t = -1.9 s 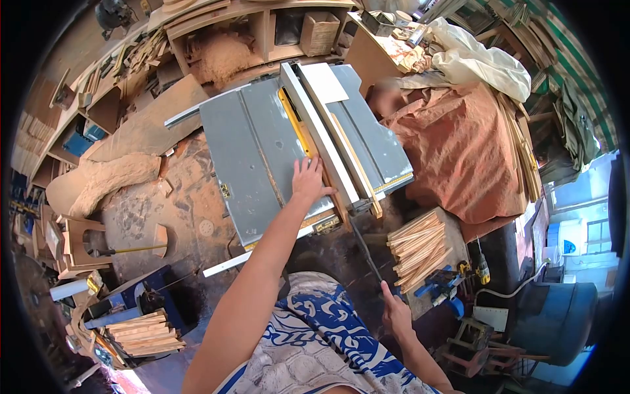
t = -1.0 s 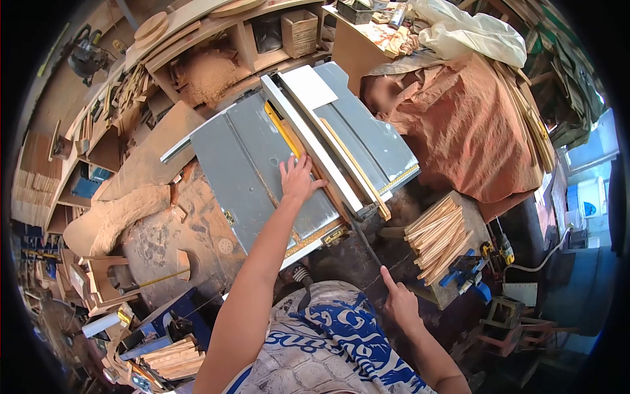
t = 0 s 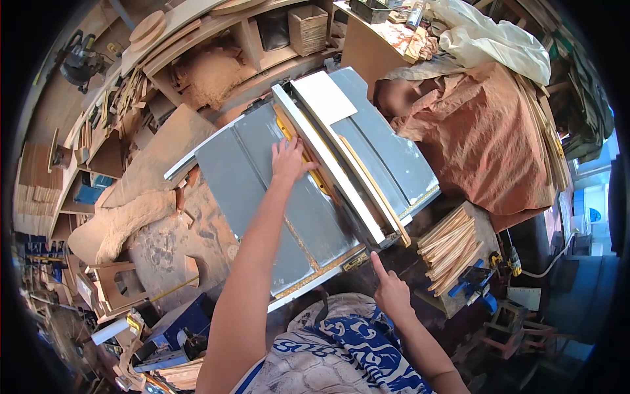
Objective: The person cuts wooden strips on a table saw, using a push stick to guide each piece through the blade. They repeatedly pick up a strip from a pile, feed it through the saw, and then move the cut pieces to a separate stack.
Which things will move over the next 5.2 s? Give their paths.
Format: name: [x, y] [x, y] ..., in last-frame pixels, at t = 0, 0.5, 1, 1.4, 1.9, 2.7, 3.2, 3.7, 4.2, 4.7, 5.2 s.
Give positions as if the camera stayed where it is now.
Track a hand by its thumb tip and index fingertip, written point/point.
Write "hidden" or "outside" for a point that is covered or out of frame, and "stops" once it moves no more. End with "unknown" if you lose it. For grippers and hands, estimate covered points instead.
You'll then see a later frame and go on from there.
black push stick: [361, 233] [324, 167] [339, 147] [380, 177] [381, 182] [399, 244] [400, 279] [413, 287] [423, 289] [400, 274] [396, 301]
thin wooden strip: [306, 155] [281, 106] [229, 87] [148, 292] [187, 383] hidden hidden hidden hidden hidden hidden
thin wooden strip: hidden hidden hidden hidden hidden [361, 257] [372, 274] [370, 256] [365, 245] [351, 216] [345, 212]
left hand: [319, 164]/[299, 137] [285, 115]/[270, 94] [229, 92]/[220, 90] [158, 295]/[149, 293] [188, 381]/[185, 382] [367, 266]/[364, 251] [370, 267]/[364, 249] [374, 264]/[362, 239] [375, 258]/[355, 227] [360, 228]/[336, 194] [355, 222]/[332, 188]
right hand: [384, 285]/[377, 251] [345, 223]/[337, 182] [355, 179]/[357, 157] [390, 213]/[393, 211] [391, 216]/[390, 214] [395, 295]/[402, 281] [393, 318]/[401, 312] [400, 297]/[404, 296] [400, 292]/[407, 290] [387, 267]/[393, 267] [410, 325]/[415, 308]

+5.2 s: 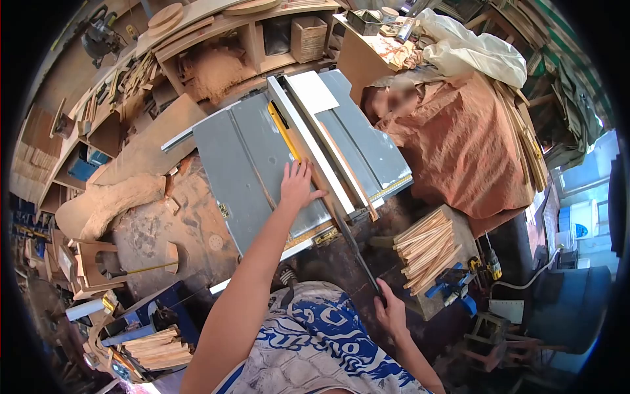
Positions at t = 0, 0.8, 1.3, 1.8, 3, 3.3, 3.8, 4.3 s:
black push stick: [363, 265] [359, 254] [333, 200] [299, 131] [389, 178] [401, 192] [369, 242] [377, 242]
thin wooden strip: [317, 175] [312, 174] [291, 129] [274, 86] [148, 363] hidden hidden hidden
thin wooden strip: hidden hidden hidden hidden hidden hidden [287, 246] [339, 225]
left hand: [327, 190]/[308, 159] [322, 185]/[303, 153] [301, 141]/[284, 115] [273, 97]/[262, 80] [150, 356]/[146, 360] [154, 359]/[154, 365] [278, 240]/[278, 231] [342, 227]/[331, 204]
right hand: [378, 294]/[383, 273] [378, 296]/[371, 274] [353, 248]/[346, 216] [316, 175]/[309, 143] [363, 222]/[369, 217] [374, 235]/[382, 231] [342, 287]/[349, 286] [366, 274]/[371, 273]

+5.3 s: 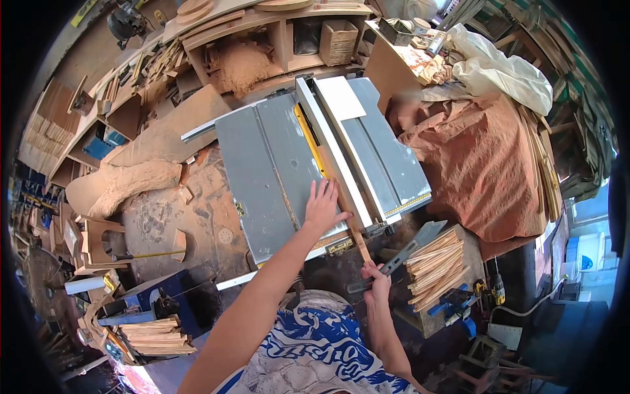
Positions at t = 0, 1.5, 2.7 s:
black push stick: [398, 259] [369, 256] [324, 112]
thin wooden strip: [345, 209] [330, 176] [285, 82]
left hand: [352, 213]/[336, 180] [341, 187]/[322, 153] [285, 80]/[278, 72]
right hand: [368, 266]/[378, 265] [385, 303]/[380, 276] [343, 148]/[340, 120]

